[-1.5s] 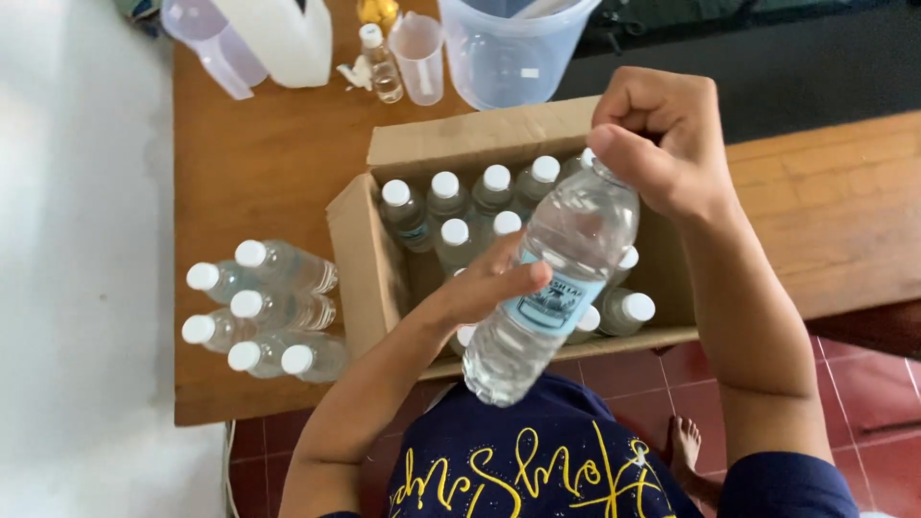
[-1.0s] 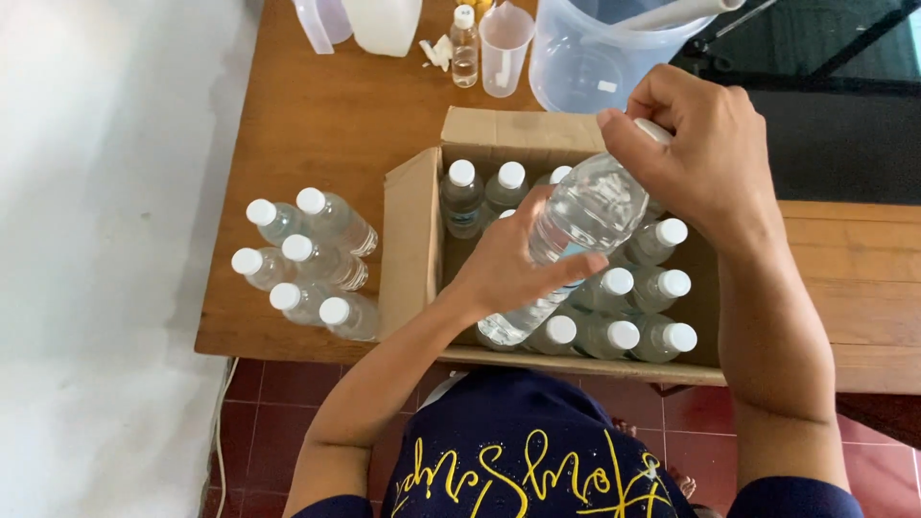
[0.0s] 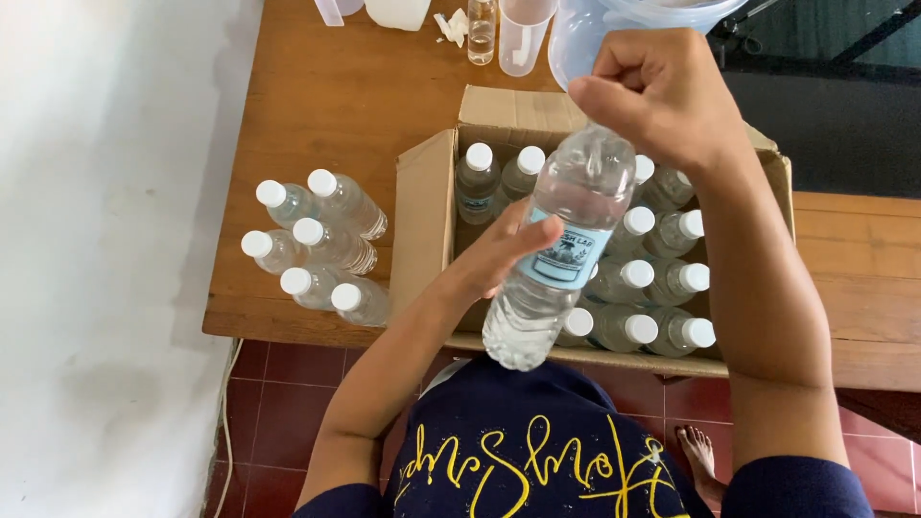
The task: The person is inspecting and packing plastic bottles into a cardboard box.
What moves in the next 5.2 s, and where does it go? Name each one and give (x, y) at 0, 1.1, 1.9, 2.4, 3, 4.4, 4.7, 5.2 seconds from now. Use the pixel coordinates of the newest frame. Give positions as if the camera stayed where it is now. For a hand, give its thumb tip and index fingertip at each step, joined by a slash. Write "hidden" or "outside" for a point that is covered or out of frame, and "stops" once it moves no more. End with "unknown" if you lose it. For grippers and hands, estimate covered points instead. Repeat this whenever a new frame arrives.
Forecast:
clear water bottle with white cap and blue label: (567, 242) (575, 207) (575, 215) (577, 218) (583, 229) (496, 169) (485, 172) (482, 214)
left hand: (554, 229)/(586, 206) (564, 204)/(550, 147) (539, 199)/(552, 152) (564, 212)/(548, 145) (566, 236)/(523, 157) (501, 214)/(457, 135) (477, 206)/(437, 151) (440, 246)/(444, 229)
right hand: (584, 92)/(604, 109) (607, 203)/(580, 167) (619, 206)/(585, 165) (598, 215)/(584, 177) (597, 235)/(599, 176) (474, 130)/(476, 90) (465, 164)/(471, 132) (459, 220)/(458, 199)

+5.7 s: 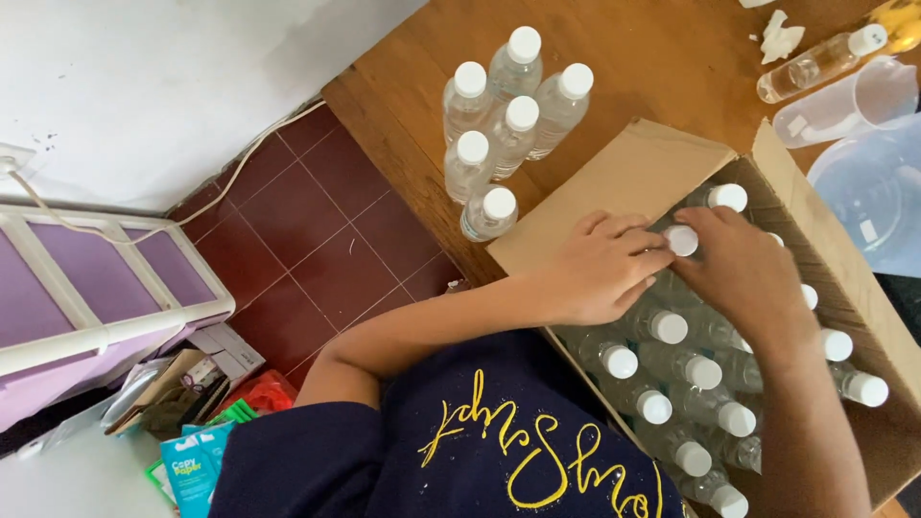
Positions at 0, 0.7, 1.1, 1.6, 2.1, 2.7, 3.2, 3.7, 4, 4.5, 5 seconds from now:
clear water bottle with white cap and blue label: (488, 216) (472, 231) (442, 259) (466, 291) (650, 315) (782, 408) (802, 481) outside outside outside outside
left hand: (646, 280)/(664, 254) (461, 249)/(454, 214) (454, 282)/(425, 230) (440, 368)/(449, 258) (550, 342)/(680, 342) (785, 475)/(841, 416) outside/(867, 511) outside outside outside outside
right hand: (672, 255)/(683, 218) (470, 233)/(487, 205) (434, 273)/(441, 243) (464, 273)/(476, 243) (816, 294)/(819, 250) outside outside outside outside outside outside

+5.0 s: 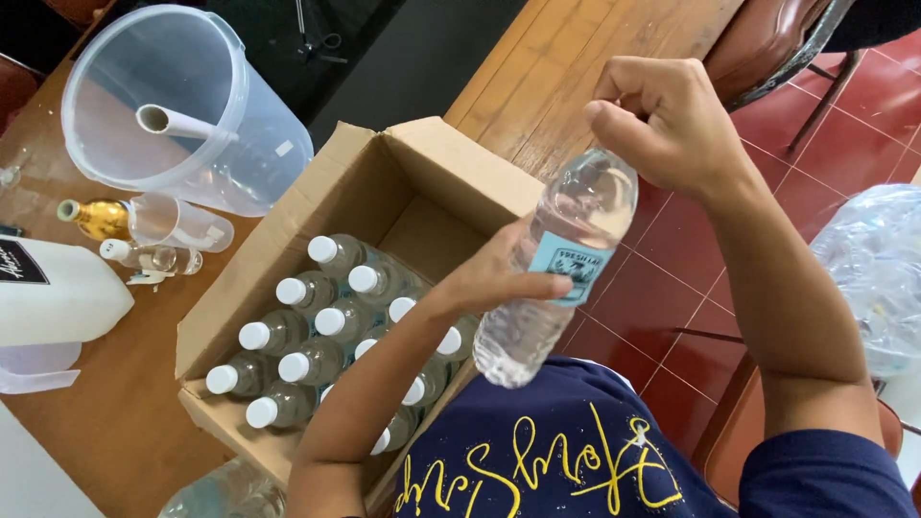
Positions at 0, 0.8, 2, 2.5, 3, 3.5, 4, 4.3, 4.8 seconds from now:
clear water bottle with white cap and blue label: (564, 259) (563, 247) (511, 253) (470, 289) (355, 287) (342, 368) (322, 324) (330, 357) (320, 320)
left hand: (559, 289)/(576, 238) (565, 306)/(568, 220) (522, 302)/(518, 225) (466, 342)/(484, 265) (400, 322)/(334, 270) (355, 428)/(374, 333) (372, 353)/(313, 286) (342, 408)/(350, 311) (363, 340)/(290, 283)
right hand: (596, 112)/(607, 130) (577, 122)/(604, 125) (517, 105)/(526, 116) (437, 143)/(449, 149) (291, 186)/(319, 180) (251, 267)/(254, 252) (224, 241)/(239, 225) (208, 259)/(220, 247) (207, 230)/(237, 218)

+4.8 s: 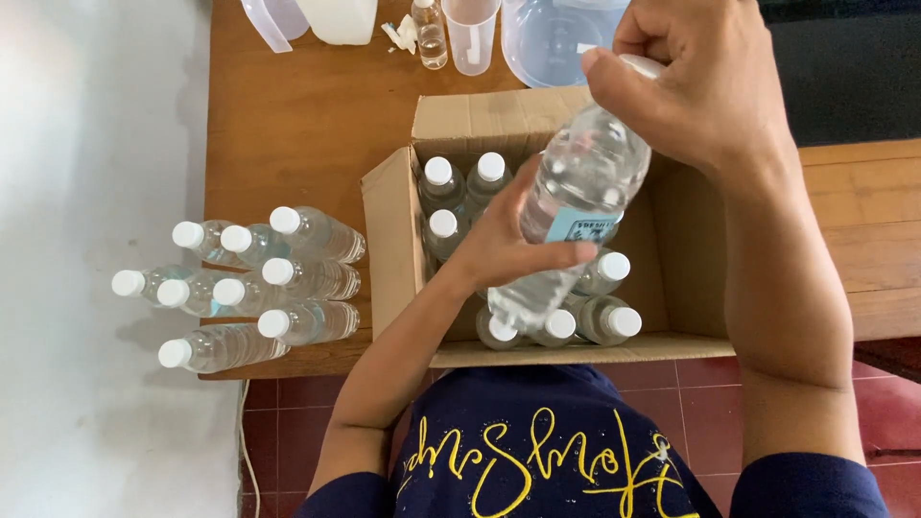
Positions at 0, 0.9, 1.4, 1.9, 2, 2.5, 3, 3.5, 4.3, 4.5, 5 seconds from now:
clear water bottle with white cap and blue label: (574, 209) (576, 231) (549, 154) (542, 171) (543, 168) (536, 169) (546, 171) (541, 168) (525, 170) (526, 175) (530, 187)
left hand: (585, 256)/(580, 159) (567, 271)/(583, 204) (536, 173)/(571, 154) (549, 182)/(539, 135) (548, 180)/(518, 121) (541, 173)/(521, 120) (509, 156)/(513, 113) (515, 157)/(521, 114) (499, 165)/(487, 110) (523, 176)/(515, 129) (524, 197)/(515, 129)
right hand: (601, 58)/(630, 73) (582, 81)/(606, 94) (652, 65)/(606, 40) (597, 151)/(545, 124) (584, 159)/(542, 115) (540, 171)/(540, 112) (585, 155)/(562, 112) (552, 166)/(553, 107) (559, 145)/(542, 108) (522, 182)/(531, 129) (554, 195)/(540, 136)

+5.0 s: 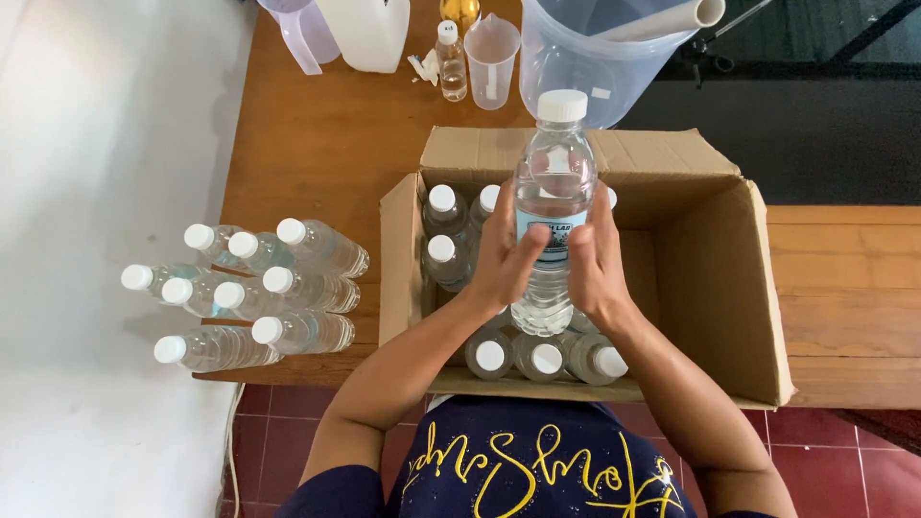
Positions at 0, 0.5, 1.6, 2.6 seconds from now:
left hand: (545, 225)/(540, 160) (539, 227)/(541, 164) (512, 214)/(542, 162) (558, 233)/(547, 171)
right hand: (576, 226)/(563, 168) (590, 226)/(567, 165) (600, 215)/(566, 174) (564, 243)/(559, 188)

